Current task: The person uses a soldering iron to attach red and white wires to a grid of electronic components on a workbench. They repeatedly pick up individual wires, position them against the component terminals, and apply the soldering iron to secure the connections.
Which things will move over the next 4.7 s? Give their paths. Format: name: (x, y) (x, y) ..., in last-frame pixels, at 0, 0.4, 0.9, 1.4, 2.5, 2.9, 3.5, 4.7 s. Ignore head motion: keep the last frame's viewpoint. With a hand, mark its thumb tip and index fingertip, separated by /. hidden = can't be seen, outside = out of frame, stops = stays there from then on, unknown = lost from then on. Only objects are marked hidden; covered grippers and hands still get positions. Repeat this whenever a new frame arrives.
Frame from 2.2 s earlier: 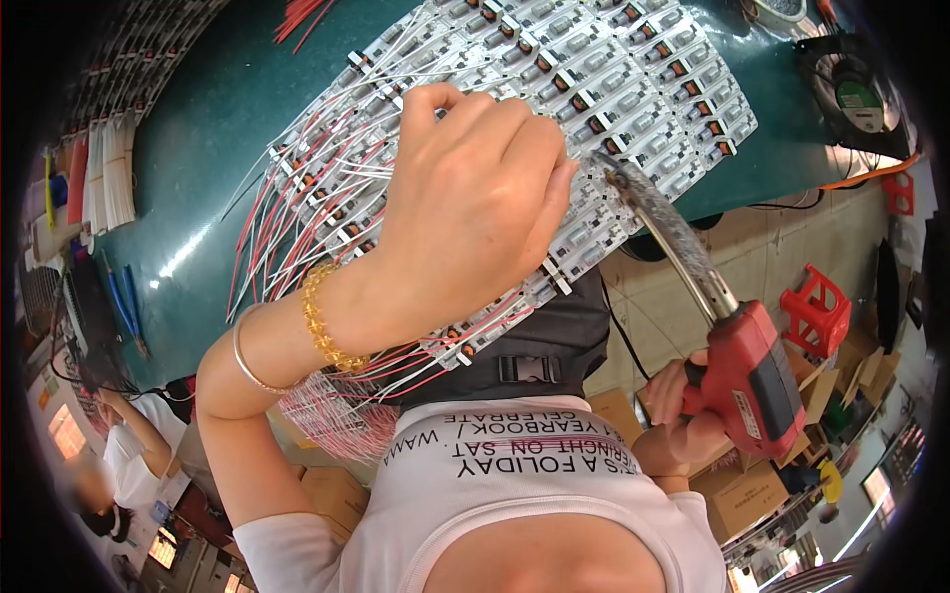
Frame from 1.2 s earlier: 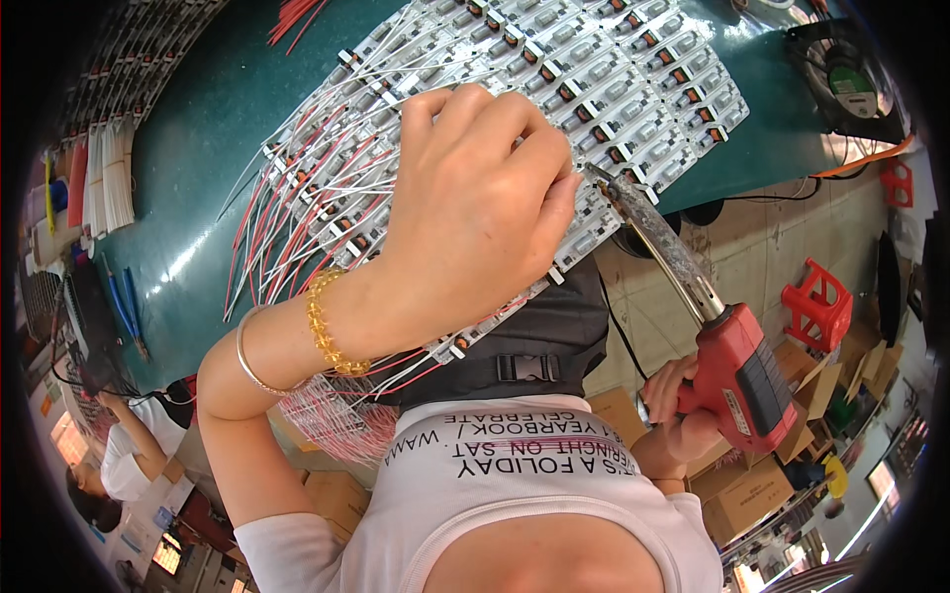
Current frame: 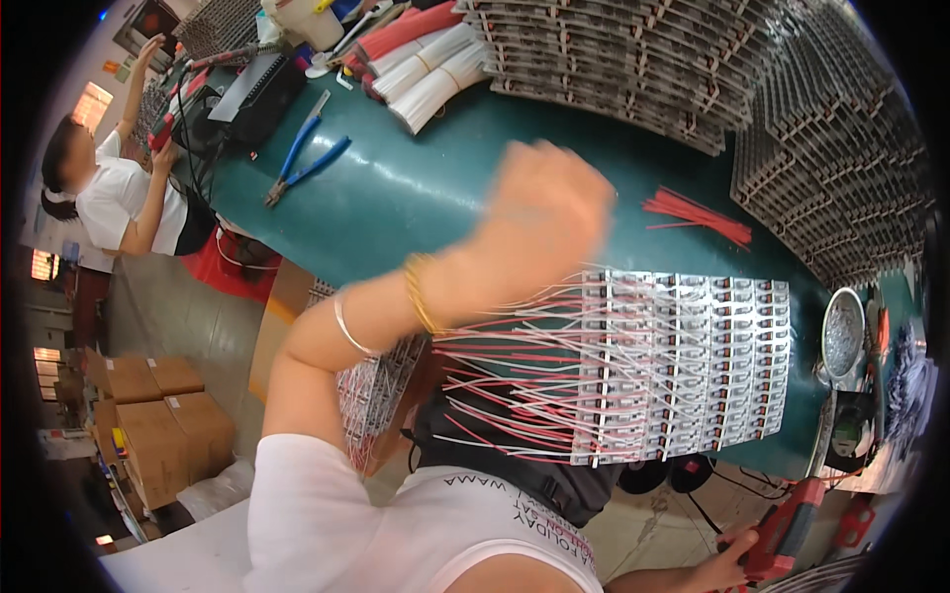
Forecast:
red soldering gun: (794, 516) (803, 482) (802, 500) (761, 439) (863, 389) (869, 364) (866, 424) (772, 404)
bundle of white wires: (416, 56) (434, 47) (428, 151) (698, 439) (611, 185) (540, 133) (533, 141) (533, 141)
bundle of red wires: (404, 33) (404, 33) (404, 33) (404, 33) (404, 33) (404, 33) (426, 16) (729, 393)
left hand: (581, 224)/(582, 210) (447, 87)/(436, 70) (405, 115)/(461, 121) (699, 478)/(694, 454) (571, 194)/(626, 152) (520, 152)/(539, 103) (422, 31)/(407, 21) (733, 440)/(744, 419)
right hand: (765, 538)/(786, 511) (782, 512)/(797, 493) (758, 512)/(782, 481) (698, 445)/(718, 431) (831, 399)/(841, 399) (839, 369)/(848, 371) (831, 426)/(831, 420) (723, 414)/(742, 410)

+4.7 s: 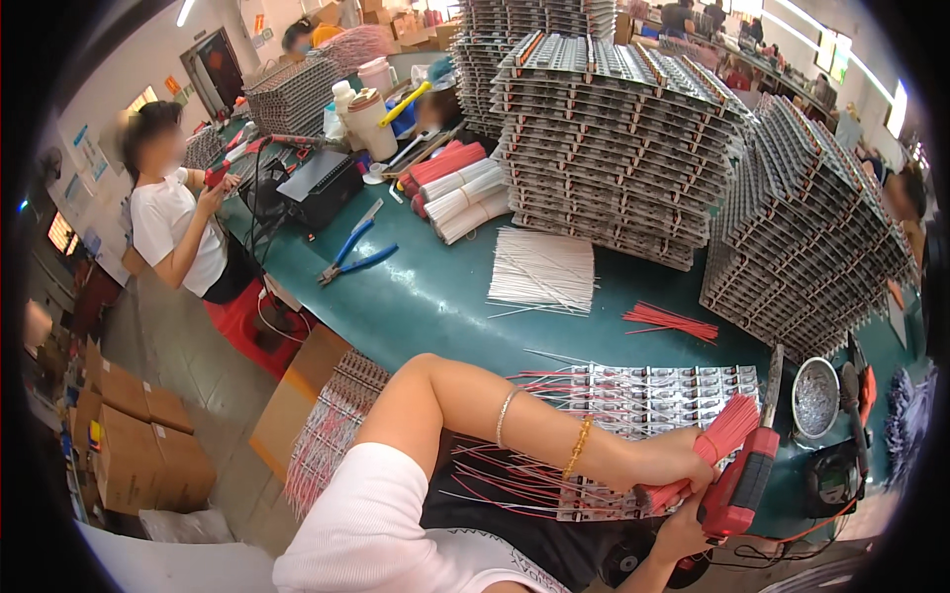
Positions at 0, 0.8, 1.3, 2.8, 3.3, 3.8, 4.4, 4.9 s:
red soldering gun: (750, 467) (833, 424) (842, 485) (760, 559) (750, 575) outside outside outside
bundle of red wires: (701, 454) (694, 286) (695, 309) (665, 343) stops
small bunch of white wires: hidden hidden hidden hidden (551, 256) (625, 439) (659, 487) (661, 488)
left hand: (703, 485)/(716, 472) (668, 302)/(683, 275) (665, 317)/(684, 284) (551, 291)/(557, 285) (559, 262)/(559, 253) (637, 435)/(637, 433) (653, 480)/(655, 479) (652, 480)/(657, 479)
right hand: (703, 482)/(722, 477) (807, 435)/(823, 435) (802, 489)/(815, 482) (712, 565)/(743, 550) (705, 581)/(735, 564) outside/(695, 580) outside outside

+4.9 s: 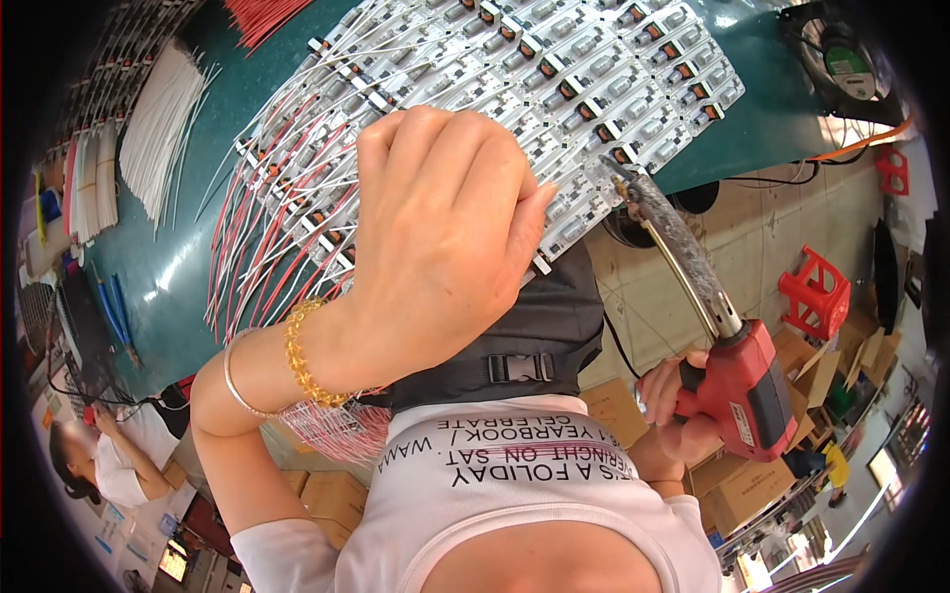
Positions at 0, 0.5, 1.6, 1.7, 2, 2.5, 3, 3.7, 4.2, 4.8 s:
red soldering gun: (739, 356) (725, 354) (729, 372) (729, 372) (726, 378) (769, 348) (780, 288) (791, 199) (691, 98) (700, 110)
small bunch of white wires: (552, 184) (559, 185) (578, 209) (578, 209) (578, 211) (475, 258) (475, 258) (475, 258) hidden hidden
small bunch of red wires: hidden hidden hidden hidden hidden hidden hidden outside (350, 39) (355, 39)
left hand: (518, 191)/(515, 193) (526, 197)/(519, 199) (548, 215)/(539, 236) (547, 215)/(539, 236) (545, 217)/(537, 238) (433, 183)/(438, 181) (267, 26)/(257, 8) outside (379, 26)/(357, 41) (380, 25)/(356, 40)
right hand: (702, 444)/(682, 340) (700, 445)/(677, 338) (705, 461)/(684, 365) (703, 460)/(683, 365) (693, 458)/(682, 363) (729, 448)/(710, 325) (751, 385)/(732, 271) (760, 335)/(710, 195) (707, 222)/(654, 153) (697, 234)/(658, 169)

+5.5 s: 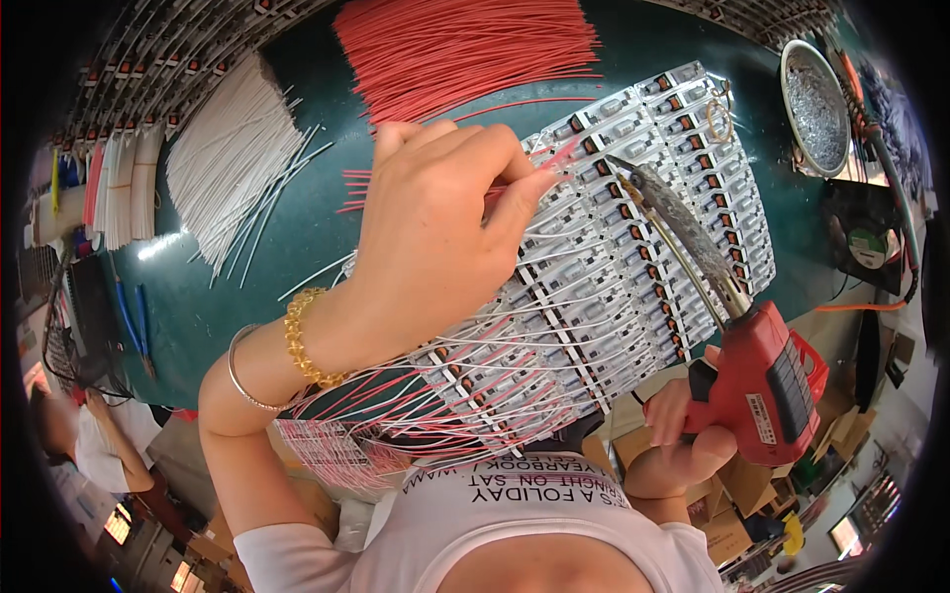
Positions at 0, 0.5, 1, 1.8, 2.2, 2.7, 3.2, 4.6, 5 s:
red soldering gun: (754, 344) (730, 332) (733, 335) (737, 340) (747, 350) (721, 355) (738, 364) (735, 375) (740, 396)
small bunch of red wires: (505, 184) (522, 181) (520, 182) (516, 183) (522, 190) (539, 195) (539, 190) (565, 210) (571, 240)
left hand: (536, 185)/(518, 191) (542, 179)/(521, 190) (545, 180)/(521, 187) (544, 180)/(519, 185) (546, 190)/(530, 192) (547, 196)/(532, 203) (548, 187)/(532, 197) (555, 215)/(542, 226) (572, 247)/(561, 249)
right hand: (727, 445)/(703, 344) (706, 436)/(689, 350) (705, 437)/(690, 342) (708, 441)/(693, 342) (717, 448)/(699, 348) (690, 433)/(686, 370) (704, 459)/(693, 357) (705, 464)/(692, 365) (710, 478)/(700, 378)

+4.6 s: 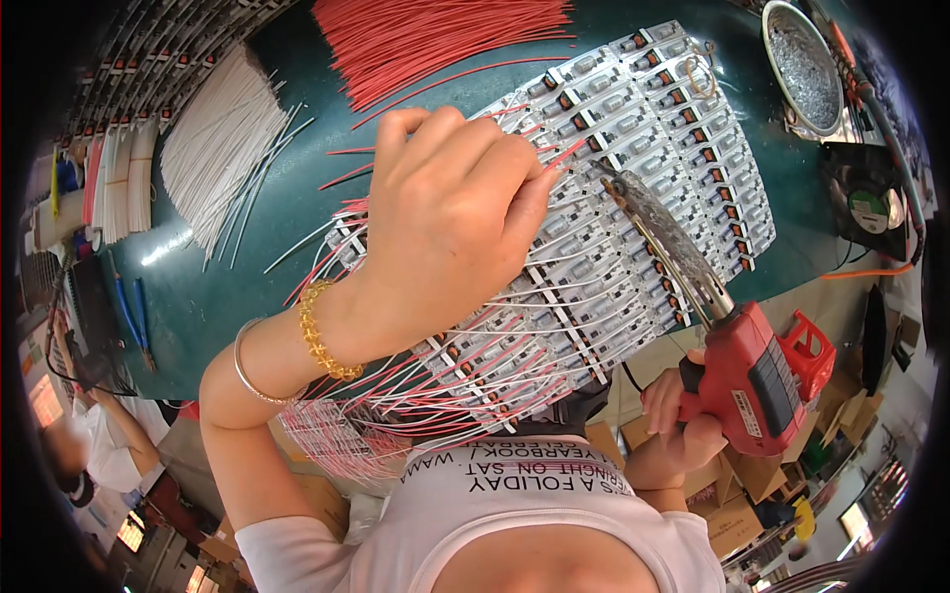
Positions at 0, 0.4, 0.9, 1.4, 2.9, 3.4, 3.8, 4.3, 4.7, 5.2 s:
red soldering gun: (739, 341) (746, 364) (727, 351) (738, 355) (721, 367) (734, 376) (730, 382) (722, 387) (730, 386) (723, 397)
small bunch of red wires: (543, 169) (548, 197) (555, 182) (553, 180) hidden (560, 210) (575, 227) (578, 227) (578, 225) (588, 244)
left hand: (534, 175)/(519, 186) (552, 206)/(539, 207) (546, 191)/(540, 201) (548, 190)/(537, 202) unknown
right hand: (711, 437)/(693, 333) (717, 453)/(702, 348) (704, 437)/(687, 359) (709, 443)/(693, 349) (688, 445)/(685, 375) (700, 462)/(691, 366) (709, 465)/(690, 381) (694, 471)/(685, 389) (697, 470)/(690, 371) (700, 483)/(685, 388)

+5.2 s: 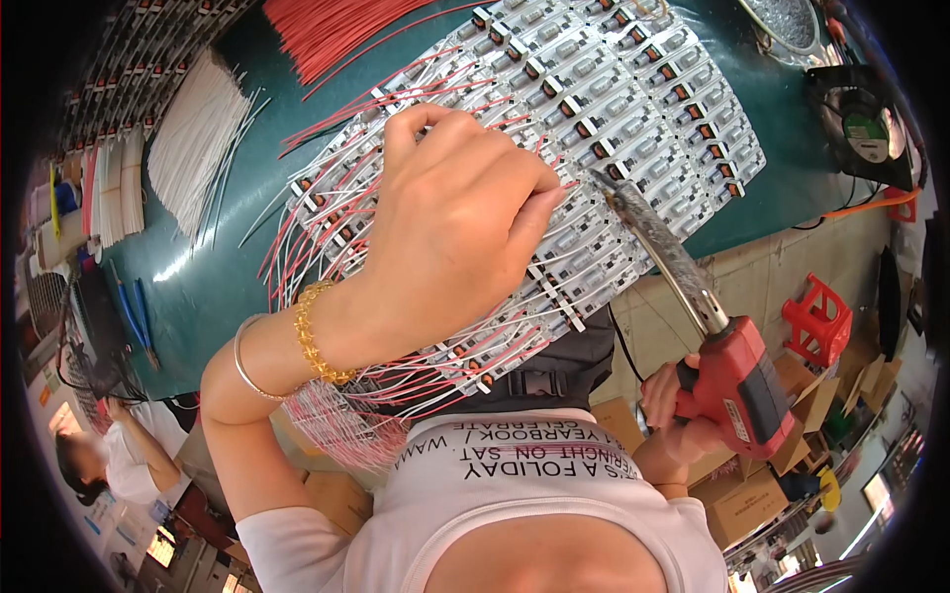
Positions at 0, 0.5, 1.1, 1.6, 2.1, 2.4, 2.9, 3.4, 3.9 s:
red soldering gun: (730, 351) (730, 344) (725, 344) (726, 346) (731, 346) (726, 343) (741, 349) (774, 343) (769, 351)
small bunch of red wires: (558, 190) (559, 188) (556, 187) (558, 187) (558, 187) (562, 185) (560, 184) (535, 183) (535, 183)
small bunch of white wires: hidden hidden hidden hidden hidden hidden hidden (225, 138) (473, 209)
left hand: (542, 196)/(540, 193) (545, 196)/(542, 193) (540, 193)/(540, 194) (539, 196)/(540, 193) (542, 194)/(541, 195) (542, 193)/(546, 194) (541, 198)/(542, 189) (214, 133)/(208, 130) (425, 203)/(420, 201)
right hand: (710, 451)/(688, 344) (705, 439)/(680, 347) (705, 436)/(678, 349) (700, 443)/(684, 335) (705, 443)/(685, 340) (700, 435)/(681, 348) (704, 446)/(694, 334) (747, 445)/(712, 336) (749, 449)/(712, 339)

